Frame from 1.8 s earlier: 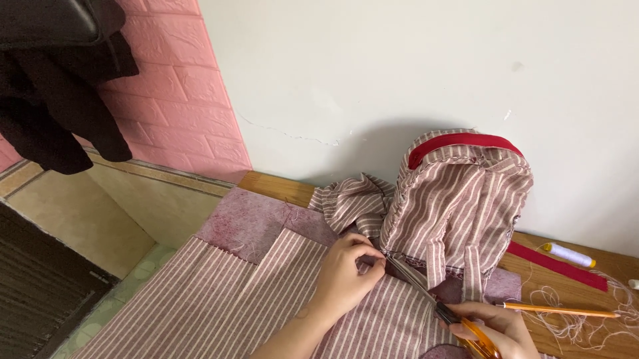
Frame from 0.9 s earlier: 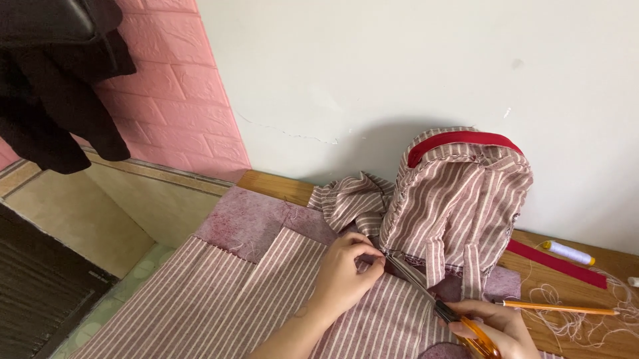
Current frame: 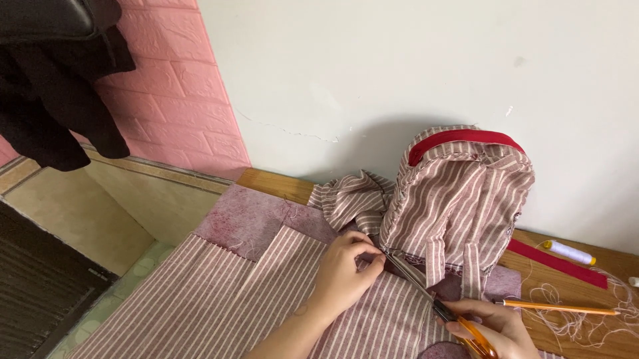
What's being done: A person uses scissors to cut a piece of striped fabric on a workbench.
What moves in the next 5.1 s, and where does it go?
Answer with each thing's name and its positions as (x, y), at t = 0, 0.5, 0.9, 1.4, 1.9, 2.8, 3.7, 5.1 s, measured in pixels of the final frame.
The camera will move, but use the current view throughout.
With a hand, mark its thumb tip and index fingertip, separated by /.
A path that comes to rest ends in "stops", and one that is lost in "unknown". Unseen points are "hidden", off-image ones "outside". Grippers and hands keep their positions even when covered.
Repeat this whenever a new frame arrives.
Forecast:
left hand: (384, 260)/(381, 256) (383, 261)/(381, 257) (383, 261)/(382, 256) (383, 260)/(381, 256) (383, 260)/(380, 256) (384, 260)/(381, 256) (279, 205)/(279, 211) (384, 263)/(385, 259)

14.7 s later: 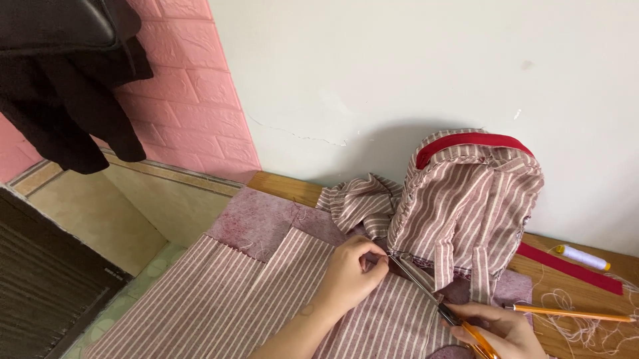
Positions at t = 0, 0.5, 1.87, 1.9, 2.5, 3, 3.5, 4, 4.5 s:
orange-handled scissors: (445, 312) (447, 310) (444, 313) (443, 313) (441, 308) (438, 304) stops
left hand: (388, 263)/(387, 258) (391, 264)/(389, 257) (296, 215)/(291, 206) (293, 215)/(288, 208) (298, 212)/(297, 215) (269, 153)/(272, 154) (257, 244)/(259, 235) (292, 203)/(292, 200) (291, 182)/(292, 184)
right hand: (452, 334)/(448, 308) (456, 332)/(449, 307) (455, 338)/(444, 310) (453, 336)/(442, 308) (448, 323)/(443, 303) (449, 321)/(442, 299) (454, 319)/(440, 296) (459, 322)/(438, 298) (449, 325)/(439, 299)

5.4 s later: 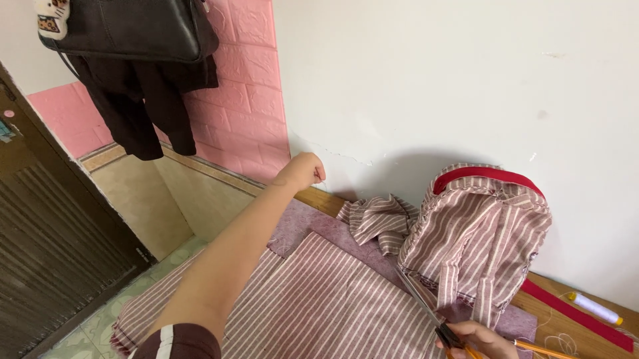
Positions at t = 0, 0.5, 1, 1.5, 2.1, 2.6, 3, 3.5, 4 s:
orange-handled scissors: (444, 333) (446, 334) (454, 334) (455, 341) (453, 341) stops
left hand: (319, 181)/(325, 182) (313, 186)/(328, 180) (380, 252)/(380, 243) (399, 279)/(396, 270) (402, 281)/(399, 272) (400, 282)/(400, 272) (400, 283)/(400, 272) (398, 284)/(399, 272) (398, 275)/(395, 269)
right hand: (451, 355)/(447, 330) (454, 356)/(448, 333) (462, 354)/(458, 333) outside/(459, 338) (459, 358)/(454, 338) stops

